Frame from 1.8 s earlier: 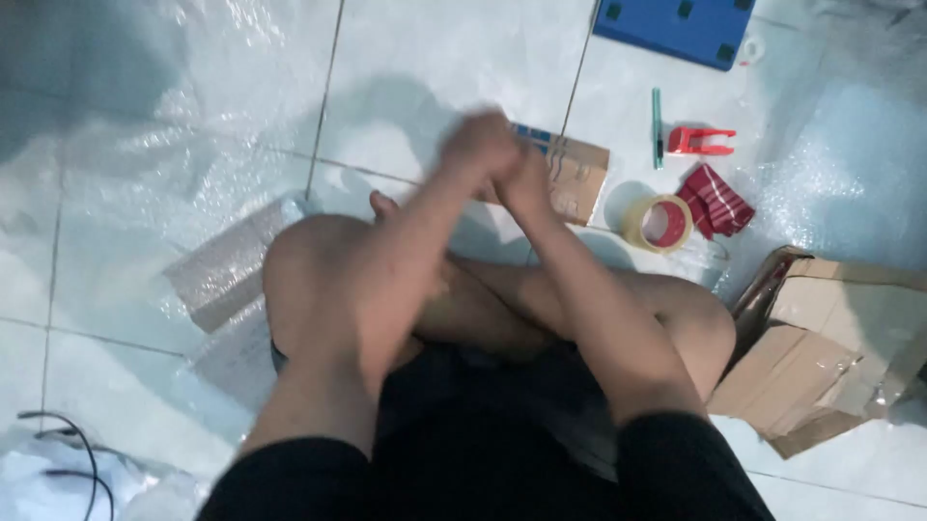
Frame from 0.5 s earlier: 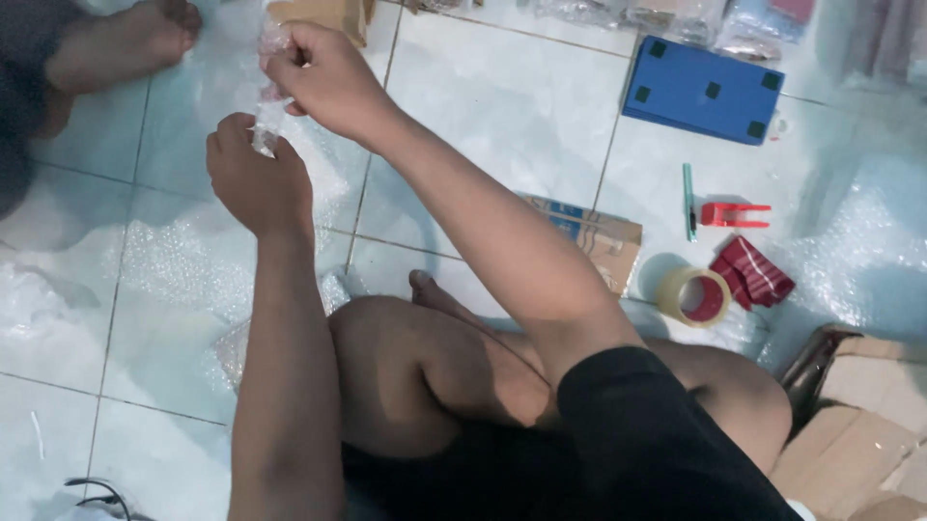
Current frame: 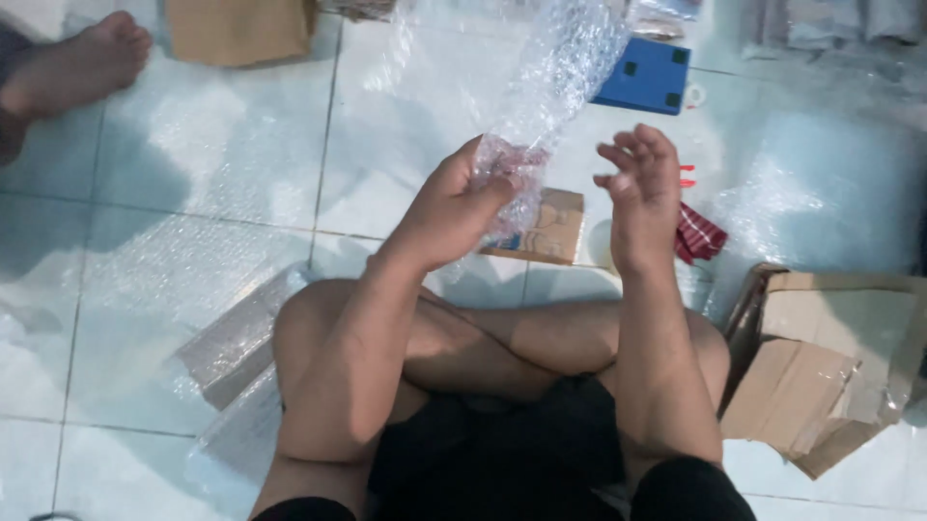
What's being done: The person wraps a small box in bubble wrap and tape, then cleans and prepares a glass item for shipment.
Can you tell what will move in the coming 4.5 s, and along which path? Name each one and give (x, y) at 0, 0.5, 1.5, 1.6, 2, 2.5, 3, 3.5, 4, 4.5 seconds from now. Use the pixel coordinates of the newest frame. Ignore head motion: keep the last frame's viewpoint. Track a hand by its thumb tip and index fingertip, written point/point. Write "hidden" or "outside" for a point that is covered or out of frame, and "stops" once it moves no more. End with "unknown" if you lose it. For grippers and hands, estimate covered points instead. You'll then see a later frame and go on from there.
small cardboard box with blue print: (536, 226) (536, 226) (536, 226) (536, 226) (522, 222) (597, 186) (744, 122) (680, 125) (627, 140) (576, 167)
clear bubble wrap sheet: (543, 101) (533, 181) (490, 183) (488, 184) (476, 186) (452, 177) (466, 164) (481, 173) (491, 179) (504, 200)
left hand: (512, 187)/(526, 154) (475, 183)/(518, 190) (437, 187)/(392, 161) (409, 182)/(379, 147) (425, 191)/(379, 161) (412, 210)/(386, 171) (503, 258)/(505, 197) (513, 292)/(531, 227) (519, 303)/(527, 252) (471, 252)/(466, 251)
right hand: (620, 175)/(645, 130) (579, 198)/(571, 156) (563, 213)/(595, 198) (564, 218)/(586, 197) (569, 226)/(577, 190) (634, 196)/(644, 169) (789, 167)/(793, 148) (737, 157)/(737, 146) (695, 154)/(679, 151) (650, 149)/(648, 160)

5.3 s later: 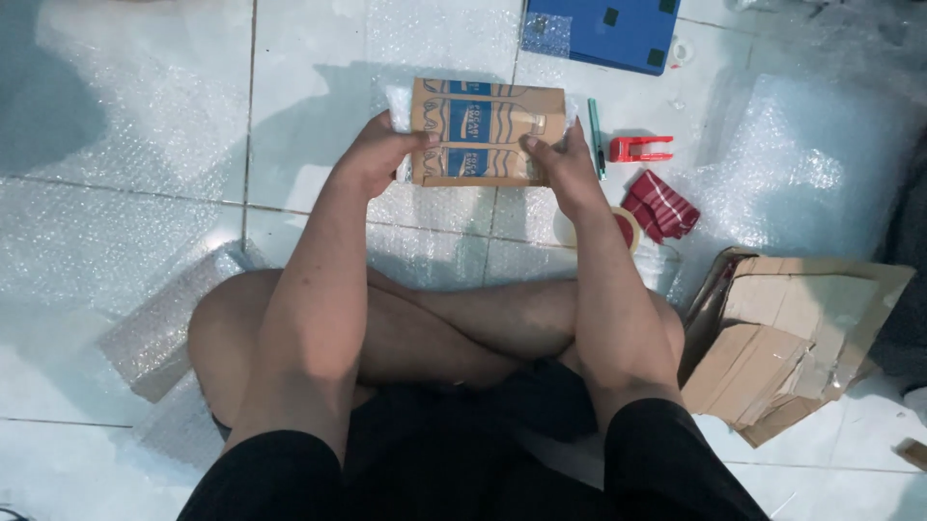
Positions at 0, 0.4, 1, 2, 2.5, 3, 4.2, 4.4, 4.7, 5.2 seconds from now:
small cardboard box with blue print: (485, 133) (484, 129) (478, 125) (477, 109) stops
clear bubble wrap sheet: (463, 152) (463, 152) (463, 152) (463, 152) (463, 152) (463, 152) (450, 120) (456, 134) (467, 147) (465, 148)
left hand: (436, 144)/(422, 114) (441, 128)/(408, 103) (433, 124)/(390, 100) (431, 135)/(397, 91) (433, 146)/(410, 95) (434, 140)/(412, 96) (474, 168)/(480, 143) (473, 165)/(479, 130) (446, 152)/(437, 103) (443, 149)/(435, 97)
right hand: (513, 141)/(556, 107) (520, 135)/(561, 99) (508, 144)/(552, 108) (516, 150)/(557, 109) (513, 149)/(551, 108) (514, 152)/(543, 105) (495, 97)/(485, 89) (501, 116)/(501, 110) (522, 130)/(524, 102) (564, 129)/(581, 102)

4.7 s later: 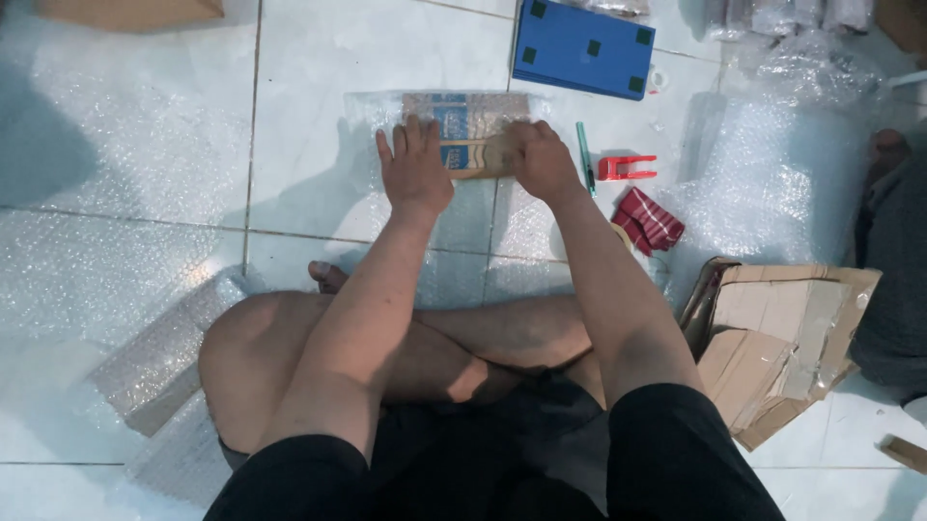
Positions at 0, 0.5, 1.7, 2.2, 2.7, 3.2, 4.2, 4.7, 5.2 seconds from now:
clear bubble wrap sheet: (466, 166) (464, 167) (465, 169) (471, 171) (464, 215) stops
roll of clear packing tape: (620, 239) (620, 239) (620, 239) (611, 243) (551, 167) (561, 155) (569, 254) (606, 248) (606, 248)
red tape dispenser: (626, 166) (626, 166) (626, 166) (626, 166) (626, 166) (626, 166) (620, 166) (558, 155) (477, 177)
left hand: (439, 172)/(431, 126) (436, 169)/(429, 120) (451, 174)/(426, 111) (486, 178)/(465, 121) (502, 157)/(502, 153) (514, 172)/(514, 164) (536, 273)/(540, 274) (488, 198)/(489, 160) (456, 164)/(457, 130)
right hand: (512, 153)/(513, 126) (551, 152)/(566, 127) (580, 157)/(581, 137) (584, 235)/(590, 234) (524, 191)/(524, 175) (540, 191)/(543, 181) (588, 173)/(631, 150) (536, 193)/(577, 118) (466, 234)/(504, 158)

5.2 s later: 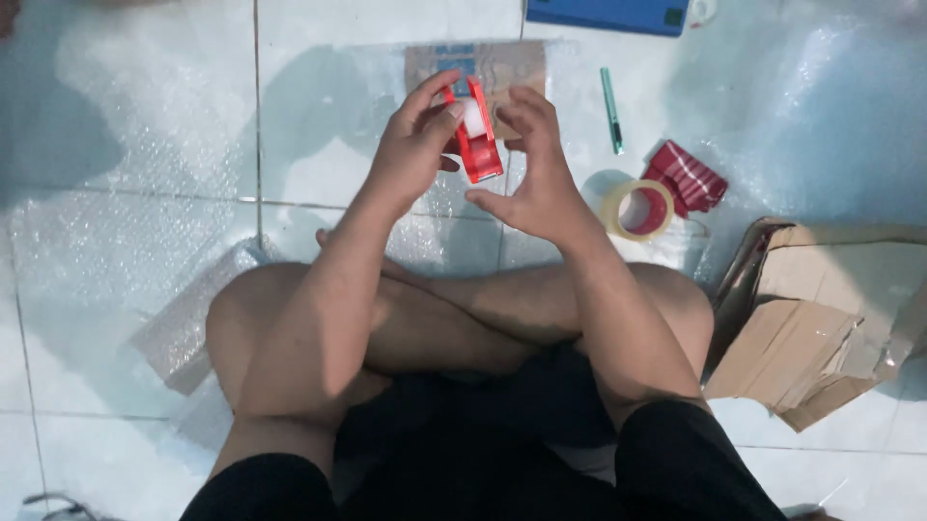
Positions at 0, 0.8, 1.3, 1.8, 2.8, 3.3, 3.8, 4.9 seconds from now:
red tape dispenser: (474, 130) (476, 111) (462, 105) (461, 104) (461, 103) (464, 102) (463, 103) (314, 137)
left hand: (455, 116)/(456, 75) (469, 119)/(467, 72) (450, 94)/(444, 53) (443, 90)/(439, 51) (442, 85)/(439, 51) (474, 136)/(440, 48) (475, 136)/(439, 53) (445, 135)/(450, 68)
right hand: (469, 195)/(504, 106) (492, 143)/(486, 154) (485, 154)/(475, 166) (479, 158)/(477, 171) (477, 162)/(476, 174) (482, 158)/(480, 167) (488, 159)/(493, 151) (508, 139)/(510, 139)

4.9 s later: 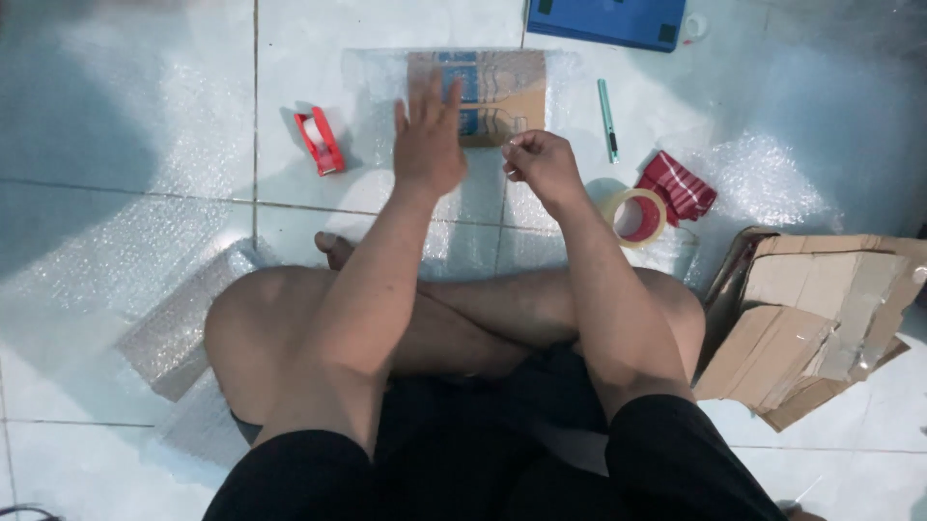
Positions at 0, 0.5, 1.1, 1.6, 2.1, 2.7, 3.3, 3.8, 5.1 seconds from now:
clear bubble wrap sheet: (475, 148) (444, 142) (449, 145) (456, 146) (457, 146) (468, 143) (468, 143) (475, 144) (483, 150)
left hand: (445, 145)/(453, 82) (457, 145)/(454, 105) (459, 140)/(458, 106) (460, 138)/(460, 104) (459, 132)/(457, 101) (459, 138)/(461, 101) (457, 139)/(458, 102) (450, 142)/(459, 93) (555, 130)/(562, 126)
right hand: (508, 150)/(510, 150) (501, 111)/(520, 86) (485, 104)/(490, 105) (485, 104)/(486, 97) (489, 104)/(528, 92) (488, 92)/(516, 82) (536, 81)/(537, 60) (720, 136)/(718, 112) (554, 141)/(566, 133)

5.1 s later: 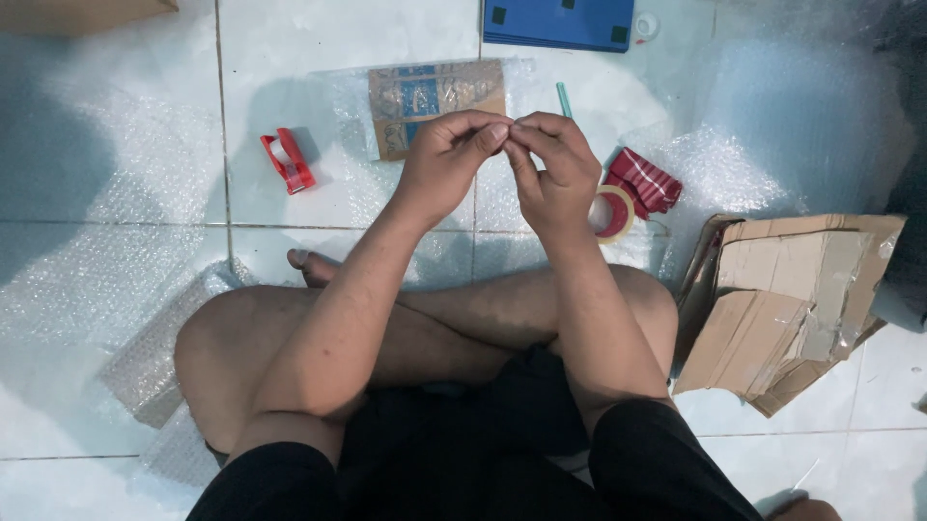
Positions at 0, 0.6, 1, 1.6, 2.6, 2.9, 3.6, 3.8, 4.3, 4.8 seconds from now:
small cardboard box with blue print: (437, 109) (437, 109) (437, 109) (432, 106) (421, 137) (431, 175) (436, 195) (438, 195) (432, 172) (436, 164)
clear bubble wrap sheet: (427, 145) (427, 145) (427, 145) (435, 150) (413, 167) (419, 196) (428, 207) (429, 203) (426, 184) (428, 181)
left hand: (503, 127)/(511, 123) (494, 151)/(504, 152) (471, 131)/(475, 99) (422, 156)/(416, 105) (468, 249)/(470, 222) (476, 263)/(473, 247) (409, 231)/(403, 202) (417, 231)/(414, 209) (426, 235)/(415, 193) (420, 251)/(425, 225)
right hand: (503, 137)/(513, 129) (498, 157)/(502, 145) (598, 118)/(576, 144) (616, 100)/(642, 77) (482, 122)/(484, 100) (477, 177)/(470, 144) (473, 232)/(462, 164) (468, 239)/(455, 155) (475, 202)/(456, 131) (480, 182)/(476, 121)

